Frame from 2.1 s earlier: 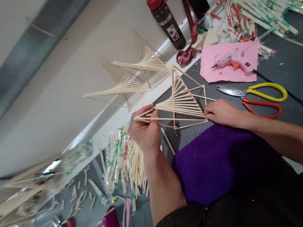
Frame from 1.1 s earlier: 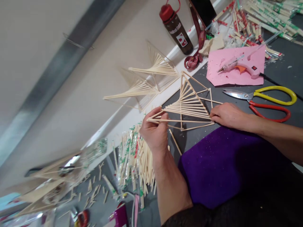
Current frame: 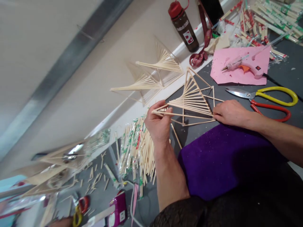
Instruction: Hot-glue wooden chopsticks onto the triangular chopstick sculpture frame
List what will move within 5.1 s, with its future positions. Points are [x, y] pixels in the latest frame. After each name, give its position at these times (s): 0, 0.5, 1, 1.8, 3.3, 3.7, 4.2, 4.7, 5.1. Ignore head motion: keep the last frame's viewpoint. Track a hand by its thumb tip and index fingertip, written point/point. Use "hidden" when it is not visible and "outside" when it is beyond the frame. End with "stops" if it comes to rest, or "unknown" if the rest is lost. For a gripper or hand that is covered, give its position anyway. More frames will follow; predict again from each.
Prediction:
wooden chopstick: [184, 115] [182, 113] [189, 131] [190, 126] [183, 128] [159, 135] [162, 133] [169, 132] [172, 130]
wooden chopstick: [161, 108] [163, 130] hidden hidden hidden hidden hidden hidden hidden
wooden chopstick: hidden hidden hidden hidden [138, 147] [158, 135] [163, 134] [169, 134] [169, 134]
left hand: [172, 108]/[164, 101] [166, 139]/[164, 130] [202, 164]/[201, 156] [220, 157]/[210, 139] [155, 151]/[156, 143] [176, 139]/[175, 133] [178, 138]/[180, 136] [184, 137]/[184, 139] [185, 138]/[185, 139]
right hand: [216, 114]/[218, 118] [213, 126]/[216, 130] [212, 134]/[215, 136] [210, 134]/[213, 133] [206, 137]/[210, 139] [184, 144]/[191, 146] [185, 146]/[191, 148] [189, 147]/[192, 145] [191, 142]/[195, 139]

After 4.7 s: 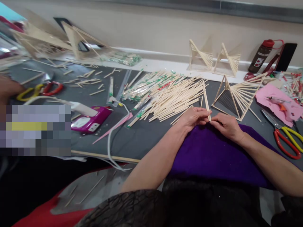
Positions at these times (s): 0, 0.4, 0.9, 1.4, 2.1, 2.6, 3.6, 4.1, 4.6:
wooden chopstick: [207, 101] [208, 101] [208, 97] [207, 98] [215, 109] [222, 93] [225, 98] stops
wooden chopstick: [206, 102] [206, 102] [206, 98] [205, 99] [203, 101] [206, 94] [214, 83] stops
left hand: [213, 113]/[211, 114] [214, 114]/[211, 115] [214, 113]/[211, 114] [215, 113]/[211, 113] [212, 109]/[207, 108] [217, 114]/[215, 111] [216, 91]/[215, 80] [217, 90]/[216, 80] [217, 88]/[217, 82]
right hand: [211, 122]/[209, 125] [211, 121]/[212, 124] [210, 120]/[210, 123] [214, 118]/[213, 122] [212, 116]/[211, 119] [213, 116]/[214, 113] [244, 109]/[239, 111] [242, 109]/[237, 112] [242, 110]/[237, 113]

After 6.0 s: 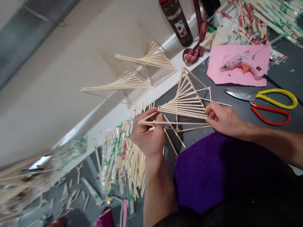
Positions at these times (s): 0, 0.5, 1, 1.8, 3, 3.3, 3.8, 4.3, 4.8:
wooden chopstick: [174, 123] [175, 122] [174, 121] [183, 122] [162, 153] [155, 156] [156, 166] [154, 165] [164, 157]
wooden chopstick: hidden hidden hidden hidden hidden hidden [137, 149] [91, 149] [66, 161]
left hand: [160, 115]/[156, 110] [160, 115]/[156, 110] [161, 115]/[158, 110] [167, 123]/[154, 111] [145, 139]/[148, 133] [155, 131]/[157, 129] [133, 133]/[134, 130] [111, 138]/[111, 135] [94, 142]/[92, 142]
right hand: [211, 119]/[206, 115] [212, 107]/[213, 107] [207, 119]/[208, 118] [216, 113]/[215, 113] [181, 158]/[185, 160] [181, 169]/[186, 162] [182, 171]/[176, 165] [181, 170]/[179, 166] [180, 171]/[181, 164]

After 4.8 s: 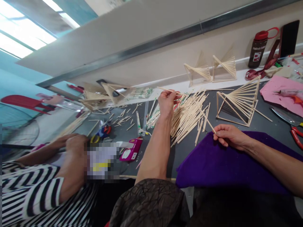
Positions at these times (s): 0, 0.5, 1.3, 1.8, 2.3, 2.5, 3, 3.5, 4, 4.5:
wooden chopstick: [208, 121] [210, 117] [211, 119] [208, 120] [205, 123] [205, 121] [206, 122] [201, 121] stops
wooden chopstick: [170, 91] [209, 119] [210, 119] [206, 121] [203, 125] [203, 122] [211, 123] [209, 121] stops
wooden chopstick: hidden hidden hidden hidden hidden hidden hidden hidden [187, 105] [189, 111]
left hand: [177, 92]/[174, 92] [207, 121]/[211, 119] [205, 117]/[208, 117] [212, 123]/[211, 122] [206, 119]/[203, 120] [208, 122]/[207, 122] [208, 120]/[207, 115] [198, 107]/[198, 108] [190, 101]/[190, 98] [193, 105]/[189, 104]
right hand: [214, 135]/[214, 134] [213, 131]/[218, 135] [213, 135]/[217, 138] [213, 136]/[217, 140] [215, 139]/[211, 138] [214, 138]/[214, 140] [214, 137]/[216, 140] [213, 139]/[215, 141] stops

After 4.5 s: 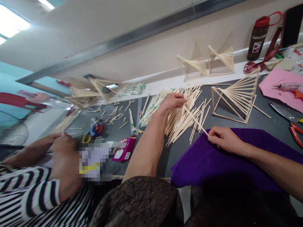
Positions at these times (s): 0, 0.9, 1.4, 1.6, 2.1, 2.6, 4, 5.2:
wooden chopstick: [196, 120] [196, 121] [203, 117] [204, 115] [205, 115] [203, 114] [202, 119] [198, 118]
wooden chopstick: hidden hidden [163, 91] [165, 97] [202, 119] [201, 117] [199, 120] hidden
left hand: [188, 102]/[184, 100] [193, 96]/[194, 97] [170, 91]/[167, 91] [172, 96]/[170, 98] [202, 121]/[205, 118] [203, 122]/[205, 118] [205, 120]/[207, 122] [198, 107]/[199, 107]
right hand: [209, 139]/[211, 141] [208, 139]/[210, 141] [211, 136]/[212, 137] [211, 134]/[213, 135] [213, 130]/[212, 131] [211, 129]/[213, 133] [211, 136]/[208, 137] [210, 134]/[211, 136]

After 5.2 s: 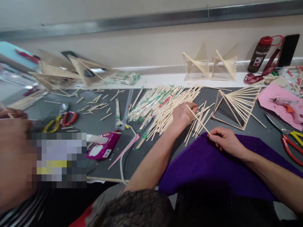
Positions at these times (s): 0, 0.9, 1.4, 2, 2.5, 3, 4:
wooden chopstick: [198, 120] [195, 122] [195, 123] [195, 122] [197, 123] [196, 123] [206, 119]
wooden chopstick: hidden hidden hidden [177, 82] [180, 97] [185, 104] [197, 110]
wooden chopstick: hidden hidden hidden [174, 82] [179, 106] [182, 111] hidden
left hand: [198, 108]/[198, 109] [197, 100]/[197, 99] [196, 103]/[197, 102] [177, 80]/[176, 78] [184, 90]/[180, 89] [189, 96]/[183, 96] [195, 107]/[193, 108]

